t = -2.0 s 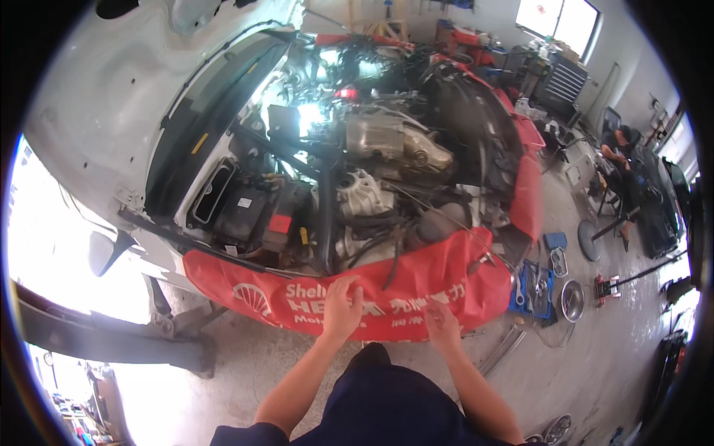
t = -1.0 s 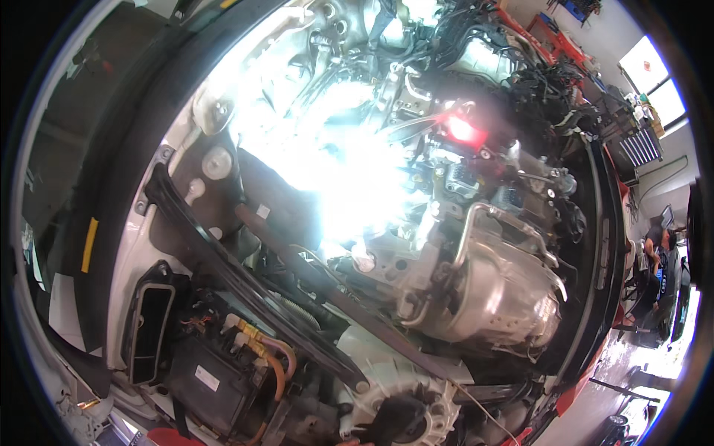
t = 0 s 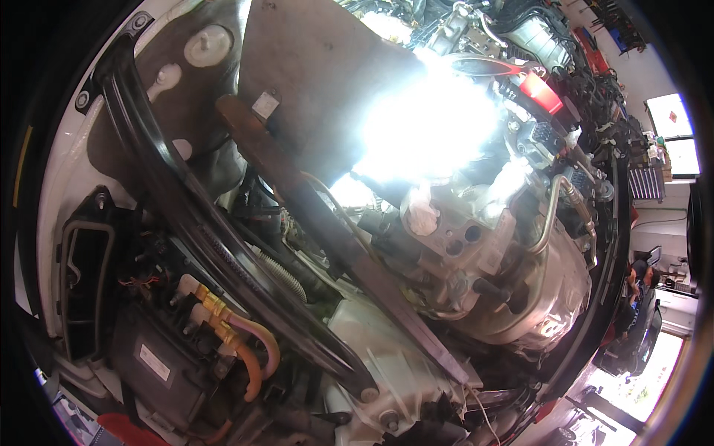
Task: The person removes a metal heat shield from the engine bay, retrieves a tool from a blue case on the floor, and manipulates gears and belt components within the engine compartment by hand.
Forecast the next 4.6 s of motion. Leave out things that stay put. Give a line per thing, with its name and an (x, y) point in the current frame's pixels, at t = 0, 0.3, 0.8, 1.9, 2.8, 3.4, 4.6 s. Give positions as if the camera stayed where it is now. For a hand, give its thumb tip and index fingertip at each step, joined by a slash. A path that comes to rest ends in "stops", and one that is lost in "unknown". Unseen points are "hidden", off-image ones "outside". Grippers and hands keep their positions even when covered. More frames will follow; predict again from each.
work lamp with metal shield and long bar handle: (292, 106) (292, 106) (292, 106) (292, 106) (248, 112) (659, 161) (586, 171)
left hand: outside outside outside outside (316, 203)/(311, 211) (578, 364)/(574, 349) (511, 363)/(514, 339)

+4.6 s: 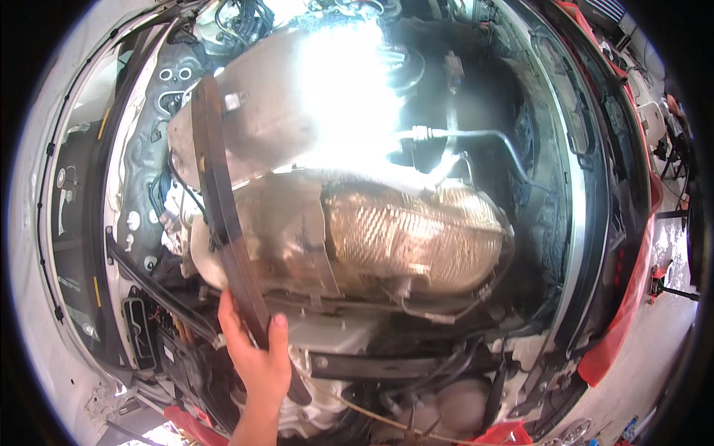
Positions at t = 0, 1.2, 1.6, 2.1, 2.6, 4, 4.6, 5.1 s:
work lamp with metal shield and long bar handle: (243, 111) (251, 116) (244, 123) (228, 119) (191, 119) (58, 235) (129, 242) (106, 388)
left hand: (274, 317)/(227, 290) (282, 328)/(245, 303) (276, 331)/(242, 310) (279, 332)/(243, 310) (296, 335)/(258, 316) (192, 341)/(176, 312) (201, 300)/(200, 285) outside
right hand: outside outside outside outside/(394, 445) outside/(402, 435) outside outside outside

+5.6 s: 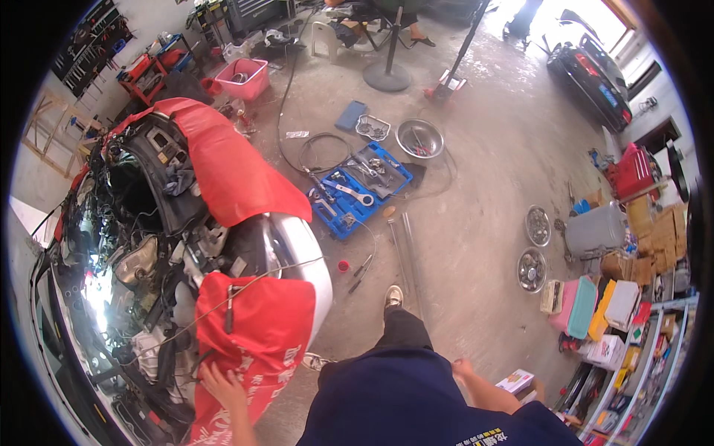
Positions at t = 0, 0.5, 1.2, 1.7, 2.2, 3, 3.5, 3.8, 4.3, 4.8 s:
left hand: (229, 372)/(211, 366) (297, 280)/(274, 276) (386, 189)/(383, 196) (425, 215)/(435, 230) (415, 204)/(414, 210) (400, 197)/(401, 198) (372, 218)/(376, 216) (347, 230)/(346, 232) stops
right hand: (451, 360)/(456, 358) (487, 229)/(487, 227) (476, 170)/(476, 173) (468, 145)/(474, 151) (448, 154)/(448, 155) (344, 197)/(342, 192) (347, 223)/(347, 223) (355, 223)/(352, 224) (356, 216)/(356, 215) (348, 216)/(344, 218)

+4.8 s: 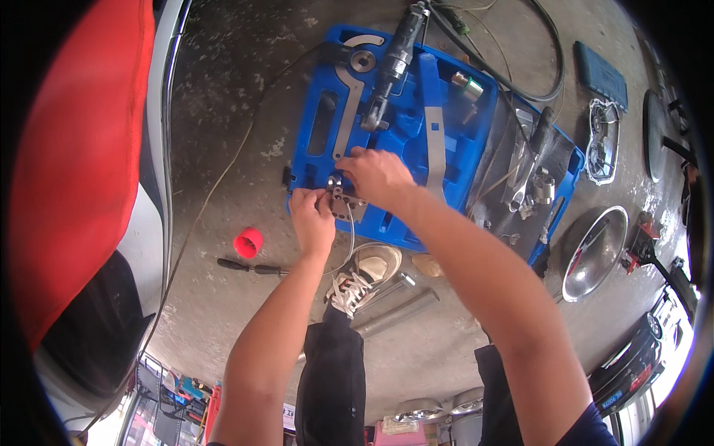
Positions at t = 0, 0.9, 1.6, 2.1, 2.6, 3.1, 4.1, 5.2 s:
small metal locking pin with ring: (337, 180) (425, 288) (428, 327) (434, 332) (428, 333) (526, 394) hidden hidden
small metal locking pin with ring: hidden (332, 206) (333, 195) (333, 190) (331, 184) (229, 167) hidden hidden
left hand: (324, 195)/(322, 195) (330, 215)/(334, 201) (328, 198)/(328, 198) (326, 195)/(324, 193) (322, 188)/(321, 186) (332, 367)/(326, 366) unknown
right hand: (353, 179)/(345, 170) (431, 281)/(430, 283) (434, 321)/(431, 324) (441, 327)/(436, 330) (435, 330)/(431, 332) (536, 386)/(534, 384) unknown

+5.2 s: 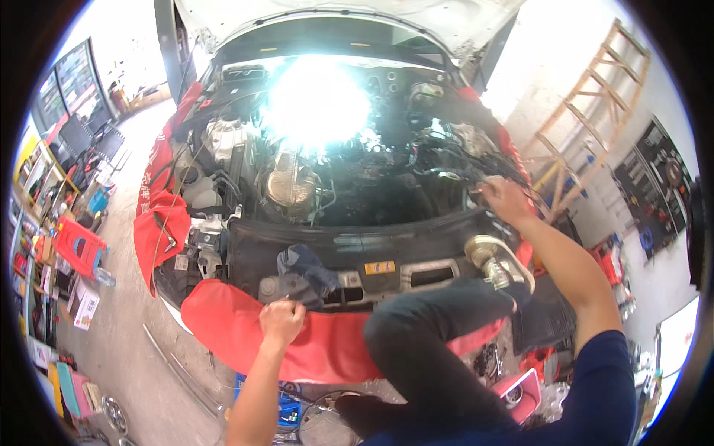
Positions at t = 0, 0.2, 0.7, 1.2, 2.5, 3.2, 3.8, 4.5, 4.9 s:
small metal locking pin with ring: (475, 192) (374, 123) (330, 142) (334, 153) hidden (351, 117) stops
left hand: (296, 304)/(292, 313) (293, 321)/(289, 329) (303, 338)/(296, 337) (263, 261)/(269, 296) (241, 265)/(224, 274) (261, 165)/(256, 174) (263, 160)/(259, 169) (267, 155)/(263, 164) (265, 153)/(262, 163)
right hand: (484, 186)/(487, 186) (379, 126)/(384, 126) (335, 144)/(337, 150) (343, 154)/(342, 152) (347, 80)/(350, 84) (352, 114)/(352, 119) (353, 114)/(355, 119) (351, 108)/(351, 112) (350, 104)/(352, 110)

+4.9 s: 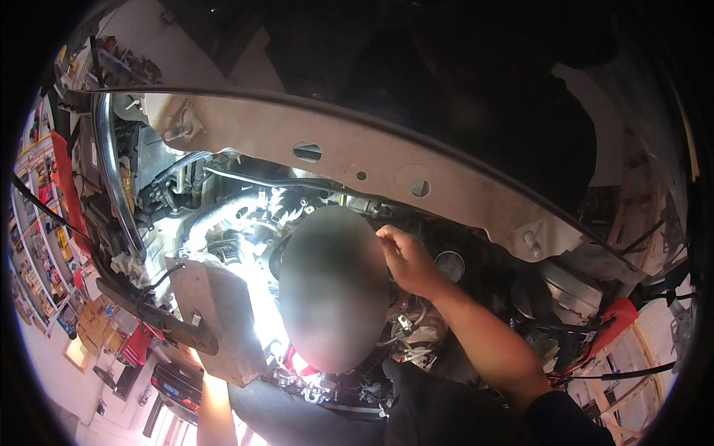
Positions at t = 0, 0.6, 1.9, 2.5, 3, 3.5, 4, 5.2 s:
left hand: (200, 326)/(202, 325) (199, 325)/(201, 323) (189, 329)/(192, 327) (199, 356)/(191, 327) (362, 250)/(360, 247) (357, 251)/(356, 247) (320, 221)/(329, 210) (360, 229)/(354, 224)
right hand: (376, 240)/(374, 247) (373, 241)/(368, 251) (368, 245)/(369, 253) (374, 239)/(370, 240) (372, 243)/(369, 240) (366, 249)/(365, 242) stops

